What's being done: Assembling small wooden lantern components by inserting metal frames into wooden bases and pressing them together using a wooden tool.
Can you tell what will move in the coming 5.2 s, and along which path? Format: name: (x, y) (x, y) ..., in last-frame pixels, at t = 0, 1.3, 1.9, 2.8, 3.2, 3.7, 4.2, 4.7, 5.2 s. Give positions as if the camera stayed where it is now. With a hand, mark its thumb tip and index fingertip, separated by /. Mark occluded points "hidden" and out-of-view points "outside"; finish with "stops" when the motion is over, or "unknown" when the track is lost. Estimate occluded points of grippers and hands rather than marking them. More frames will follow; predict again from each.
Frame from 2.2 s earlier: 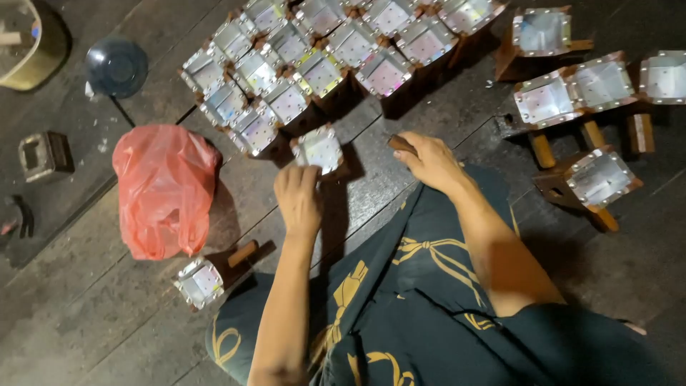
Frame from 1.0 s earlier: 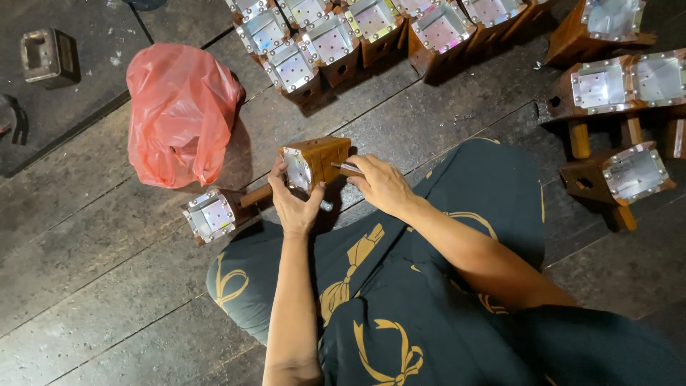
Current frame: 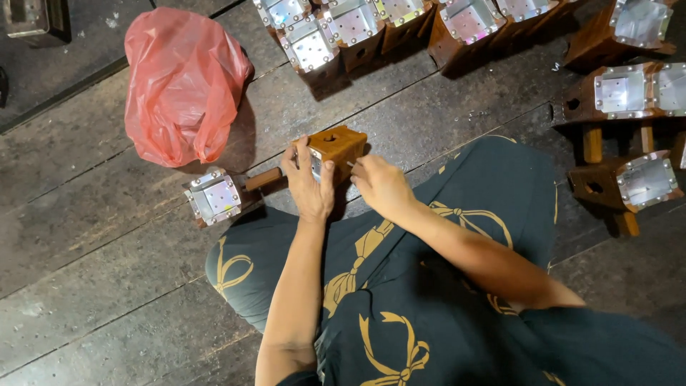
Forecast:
wooden handle peg: (359, 168) (370, 175) (375, 184) (369, 171) (370, 169) (379, 167) (377, 164) (377, 167) (377, 173)
left hand: (334, 160)/(306, 133) (351, 165)/(322, 136) (351, 166)/(323, 136) (348, 168)/(319, 140) (352, 165)/(320, 136) (353, 161)/(321, 132) (356, 158)/(326, 128) (360, 162)/(331, 129) (358, 165)/(330, 134)
right hand: (358, 179)/(359, 163) (363, 171)/(370, 191) (363, 165)/(367, 181) (364, 176)/(379, 168) (370, 175)/(379, 161) (370, 168)/(383, 185) (378, 160)/(386, 177) (371, 168)/(390, 180) (372, 160)/(383, 185)

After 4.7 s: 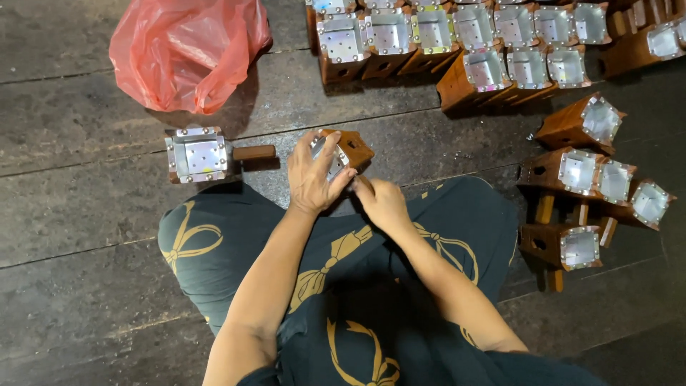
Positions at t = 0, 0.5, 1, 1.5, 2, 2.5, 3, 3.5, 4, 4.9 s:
wooden lantern base with metal top: (343, 153) (339, 155) (342, 150) (341, 153) (343, 155) (343, 156) (342, 157) (342, 157) (342, 162) (369, 248)
wooden handle peg: (360, 183) (361, 188) (360, 180) (361, 182) (360, 184) (361, 186) (364, 188) (363, 188) (372, 194) (398, 268)
left hand: (358, 170)/(341, 132) (356, 173)/(338, 135) (351, 166)/(330, 130) (354, 169)/(334, 132) (353, 170)/(333, 134) (355, 171)/(335, 135) (359, 177)/(341, 138) (360, 179)/(343, 140) (362, 176)/(342, 136) (379, 228)/(388, 213)
right hand: (357, 182)/(367, 200) (361, 175)/(364, 201) (356, 188)/(368, 173) (357, 190)/(373, 187) (355, 191)/(371, 180) (356, 193)/(370, 201) (354, 185)/(364, 210) (360, 182)/(365, 205) (366, 180)/(367, 203) (380, 267)/(381, 276)

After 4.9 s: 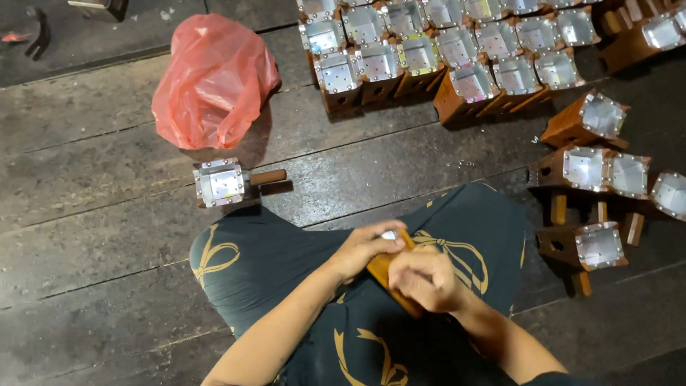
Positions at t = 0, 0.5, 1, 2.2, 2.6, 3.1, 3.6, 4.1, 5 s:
wooden lantern base with metal top: (390, 265) (401, 279) (389, 262) (385, 254) (392, 248) (384, 249) (398, 286) (407, 296) (376, 242)
wooden handle peg: (412, 279) (422, 316) (425, 292) (417, 273) (428, 254) (409, 231) (407, 266) (412, 270) (398, 229)
left hand: (396, 245)/(406, 230) (418, 268)/(432, 262) (394, 244)/(408, 232) (392, 232)/(393, 218) (389, 222)/(384, 208) (375, 207)/(377, 213) (390, 236)/(391, 228) (396, 244)/(401, 237) (365, 211)/(362, 211)
right hand: (394, 278)/(396, 287) (414, 367)/(402, 356) (401, 316)/(395, 313) (383, 287)/(386, 285) (439, 225)/(423, 243) (418, 202)/(391, 216) (385, 282)/(372, 278) (387, 290)/(379, 289) (392, 209)/(382, 208)

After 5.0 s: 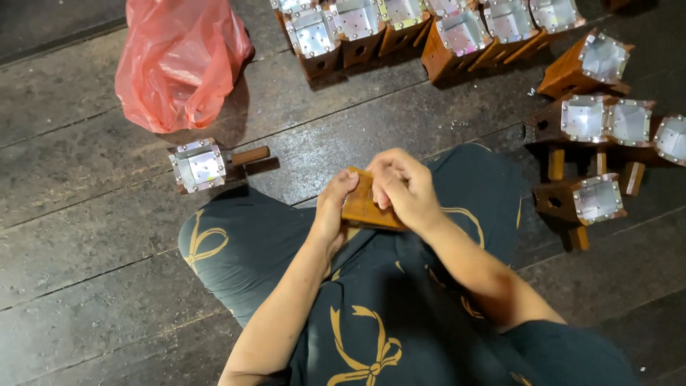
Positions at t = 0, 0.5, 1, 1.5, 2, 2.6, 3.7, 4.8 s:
wooden lantern base with metal top: (370, 204) (373, 213) (383, 246) (379, 240) (376, 222) (363, 208) (315, 161) (320, 164)
wooden handle peg: (387, 190) (380, 194) (399, 240) (408, 265) (411, 249) (368, 186) (348, 166) (341, 183)
left hand: (354, 173)/(353, 172) (352, 176)/(363, 189) (386, 203)/(389, 196) (393, 218)/(398, 202) (371, 204)/(383, 190) (336, 169)/(346, 183) (329, 156)/(300, 137) (327, 162)/(310, 142)
right hand: (378, 168)/(368, 169) (368, 209)/(365, 185) (369, 252)/(369, 263) (391, 304)/(374, 293) (384, 278)/(376, 266) (375, 203)/(349, 173) (353, 176)/(359, 162) (348, 175)/(345, 173)

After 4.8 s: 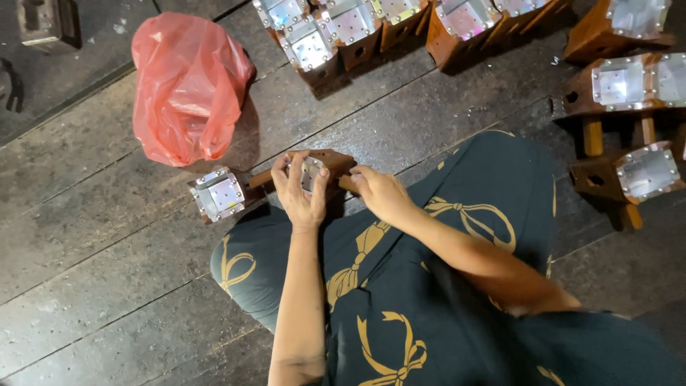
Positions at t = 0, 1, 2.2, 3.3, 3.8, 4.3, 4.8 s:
right hand: (356, 175)/(354, 172) (351, 171)/(352, 189) (349, 180)/(350, 169) (350, 182)/(350, 169) (353, 174)/(354, 174) (357, 168)/(354, 183) (351, 176)/(355, 187)

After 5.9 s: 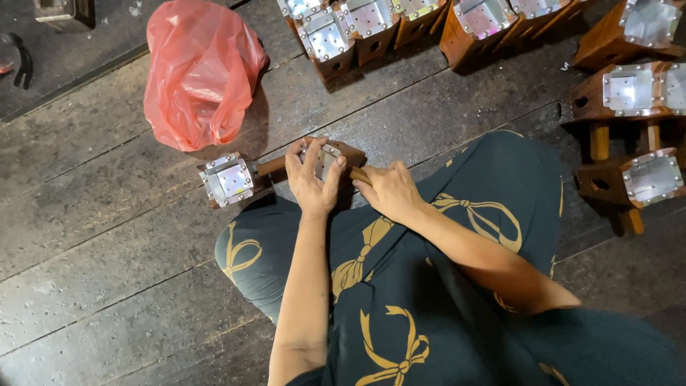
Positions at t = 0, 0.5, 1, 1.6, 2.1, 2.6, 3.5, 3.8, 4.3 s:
wooden lantern base with metal top: (336, 160) (339, 164) (348, 180) (363, 186) (373, 191) (383, 201) (377, 203) (373, 184) (379, 192)
wooden handle peg: (360, 176) (372, 171) (380, 175) (400, 178) (401, 188) (418, 191) (412, 202) (407, 184) (405, 187)
left hand: (347, 157)/(326, 138) (330, 157)/(305, 125) (308, 160)/(319, 142) (315, 168)/(331, 150) (317, 173)/(344, 151) (332, 169)/(371, 161) (329, 165)/(366, 164) (321, 175)/(334, 154) (323, 161)/(368, 159)
right hand: (357, 184)/(362, 175) (358, 170)/(366, 174) (373, 166)/(380, 179) (423, 119)/(411, 129) (454, 125)/(426, 144) (428, 152)/(399, 167) (406, 201)/(382, 174) (445, 123)/(432, 126) (439, 128)/(422, 135)

